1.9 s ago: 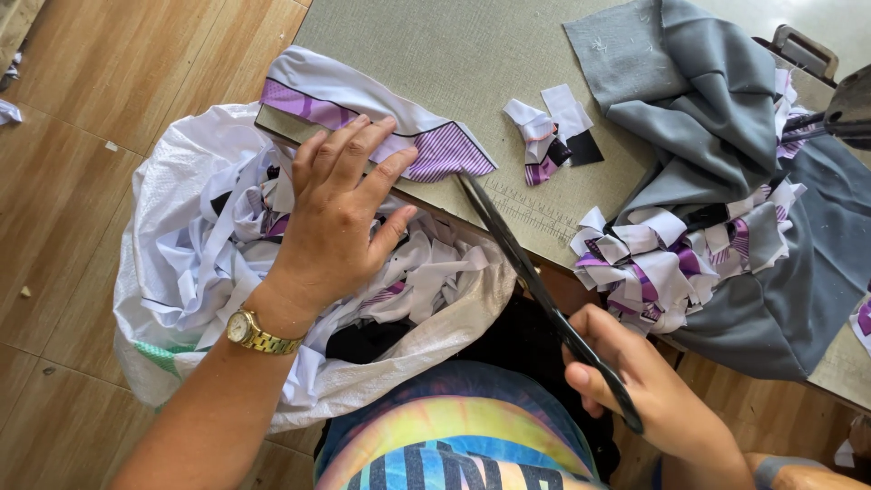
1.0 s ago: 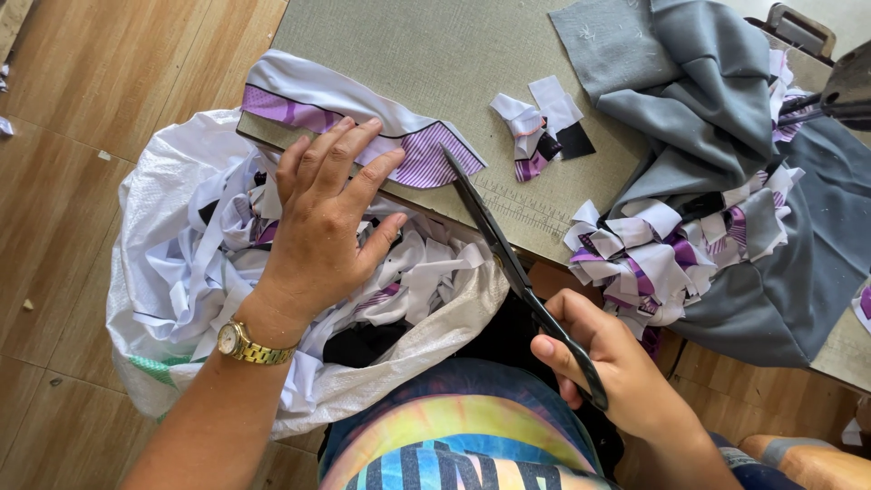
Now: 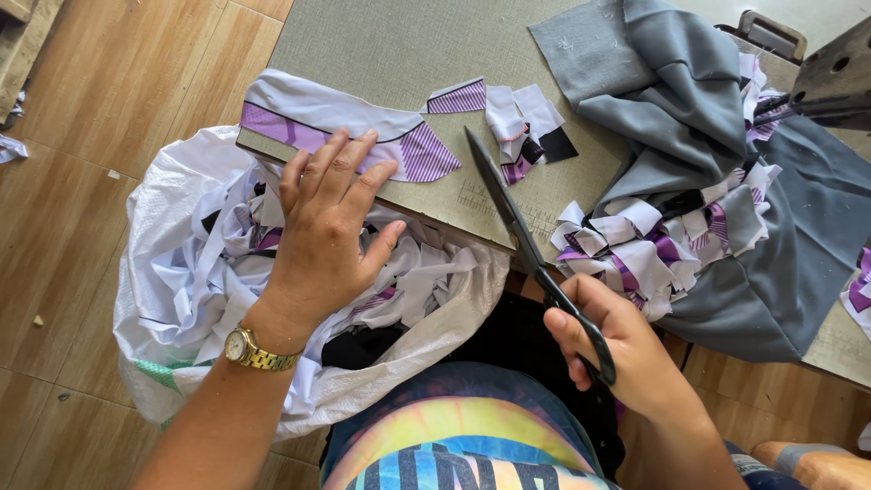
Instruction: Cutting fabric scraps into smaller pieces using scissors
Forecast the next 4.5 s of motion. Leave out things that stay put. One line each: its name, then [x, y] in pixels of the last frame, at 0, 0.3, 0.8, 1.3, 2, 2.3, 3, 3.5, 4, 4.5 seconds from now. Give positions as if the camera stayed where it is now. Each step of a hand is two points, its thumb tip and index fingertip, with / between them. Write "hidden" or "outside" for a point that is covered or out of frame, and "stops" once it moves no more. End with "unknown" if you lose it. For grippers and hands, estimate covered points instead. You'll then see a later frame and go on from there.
black scissors: [535, 261] [514, 235] [522, 223] [572, 279] [519, 273] [526, 279] [507, 253] [542, 252] [530, 314] [525, 304]
white and purple fabric strip: [347, 124] [350, 124] [344, 124] [349, 128] [354, 136] [352, 137] [351, 139] [346, 141] [345, 152] [338, 143]
purple striped fabric corner piece: hidden hidden hidden hidden hidden hidden [454, 151] [493, 151] [482, 148] [482, 148]
left hand: [402, 224]/[395, 166] [401, 225]/[396, 166] [394, 229]/[392, 172] [408, 228]/[402, 166] [410, 239]/[398, 180] [410, 239]/[398, 179] [404, 237]/[398, 178] [402, 237]/[387, 170] [421, 252]/[395, 180] [410, 246]/[400, 175]
right hand: [546, 311]/[562, 321] [533, 290]/[551, 301] [540, 267]/[573, 281] [600, 332]/[594, 344] [537, 339]/[545, 338] [543, 342]/[562, 342] [521, 305]/[540, 311] [550, 302]/[563, 312] [557, 379]/[556, 374] [554, 363]/[550, 362]

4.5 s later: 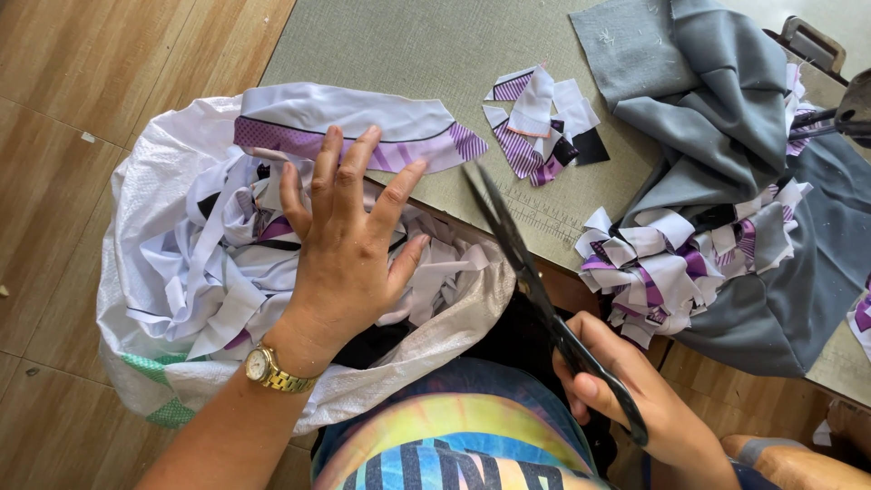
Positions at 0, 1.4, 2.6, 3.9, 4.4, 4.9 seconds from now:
black scissors: [547, 310] [522, 290] [558, 265] [500, 260] [500, 254] [519, 236]
narrow white and lilac fabric piece: hidden hidden hidden hidden [456, 142] [481, 131]
left hand: [426, 242]/[423, 166] [423, 246]/[426, 174] [422, 239]/[403, 160] stops
right hand: [580, 376]/[567, 370] [538, 354]/[548, 354] [570, 317]/[577, 325] [519, 333]/[523, 326] [515, 317]/[524, 315] [522, 295]/[544, 303]

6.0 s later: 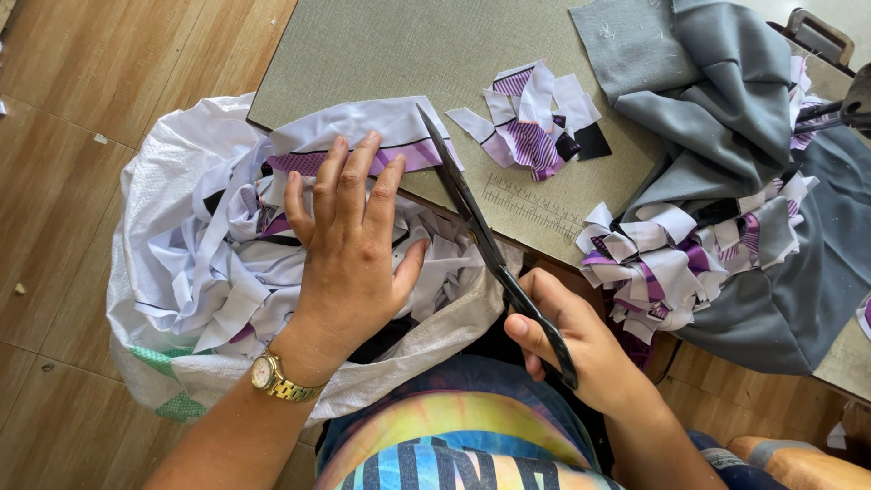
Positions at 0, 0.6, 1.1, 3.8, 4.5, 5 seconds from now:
black scissors: [493, 255] [487, 241] [532, 263] [546, 235] [531, 266] [528, 286]
white and purple fabric strip: [362, 135] [357, 140] [360, 131] outside [417, 140] [384, 128]
left hand: [425, 245]/[402, 162] [428, 251]/[406, 172] [418, 238]/[394, 148] outside [410, 179]/[417, 148] [409, 197]/[399, 141]
right hand: [507, 322]/[512, 318] [501, 303]/[517, 305] [554, 322]/[554, 325] [555, 285]/[556, 296] [545, 329]/[557, 332] [548, 353]/[550, 353]

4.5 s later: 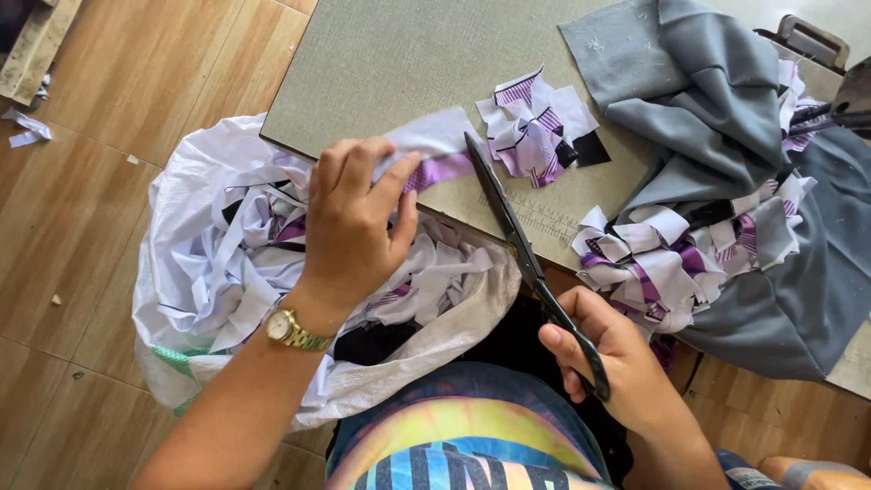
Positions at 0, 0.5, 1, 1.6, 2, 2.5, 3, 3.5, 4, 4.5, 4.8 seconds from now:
black scissors: [531, 269] [527, 288] [503, 265] [493, 245] [513, 227] [517, 280] [509, 249] [492, 249] [500, 249] [483, 224] [498, 219]
white and purple fabric strip: [415, 150] [385, 139] [382, 145] [382, 147] [378, 149] [377, 137] [365, 129] [374, 130] [381, 131] [368, 138] [372, 149]
small white purple-tipped fabric piece: hidden hidden hidden [448, 142] [473, 123] stops
left hand: [409, 185]/[415, 157] [409, 203]/[399, 151] [410, 220]/[406, 163] [413, 223]/[409, 166] [410, 224]/[406, 166] [413, 226]/[396, 158] [402, 225]/[388, 148] [405, 229]/[405, 153] [401, 232]/[406, 155] [398, 236]/[408, 164] [356, 172]/[378, 170]
right hand: [545, 330]/[558, 334] [546, 353]/[550, 355] [515, 328]/[524, 325] [509, 304]/[521, 307] [519, 290]/[540, 297] [545, 343]/[546, 346] [530, 318]/[532, 320] [512, 315]/[521, 314] [512, 308]/[531, 314] [492, 286]/[523, 291] [501, 280]/[520, 280]

